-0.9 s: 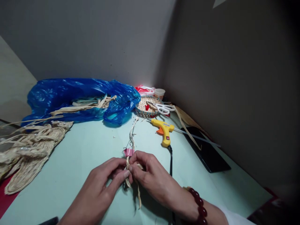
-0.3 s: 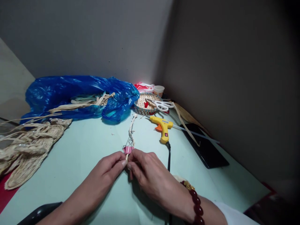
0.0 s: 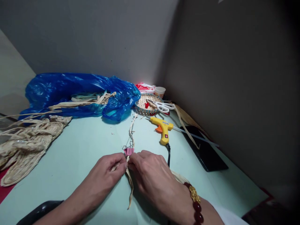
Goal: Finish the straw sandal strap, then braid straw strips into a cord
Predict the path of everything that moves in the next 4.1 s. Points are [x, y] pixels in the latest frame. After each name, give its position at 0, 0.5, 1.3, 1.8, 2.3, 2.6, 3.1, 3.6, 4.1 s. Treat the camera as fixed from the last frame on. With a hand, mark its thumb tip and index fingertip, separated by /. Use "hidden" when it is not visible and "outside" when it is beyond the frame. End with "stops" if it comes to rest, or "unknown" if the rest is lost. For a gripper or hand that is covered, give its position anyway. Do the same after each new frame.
braided straw strips: [128, 165] [125, 164] [123, 170] [126, 165] [125, 165] [125, 165] [128, 165] [129, 167] [127, 168]
left hand: [129, 162]/[124, 173] [127, 168]/[125, 177] [127, 166]/[128, 172] [126, 166]/[123, 164] [122, 169]/[122, 177] [124, 183]/[127, 187] unknown
right hand: [135, 167]/[132, 169] [128, 179]/[121, 181] [131, 167]/[131, 177] [129, 169]/[127, 179] [130, 165]/[131, 171] [131, 168]/[129, 173] [130, 168]/[132, 170] [133, 170]/[133, 174] [133, 173]/[137, 182]

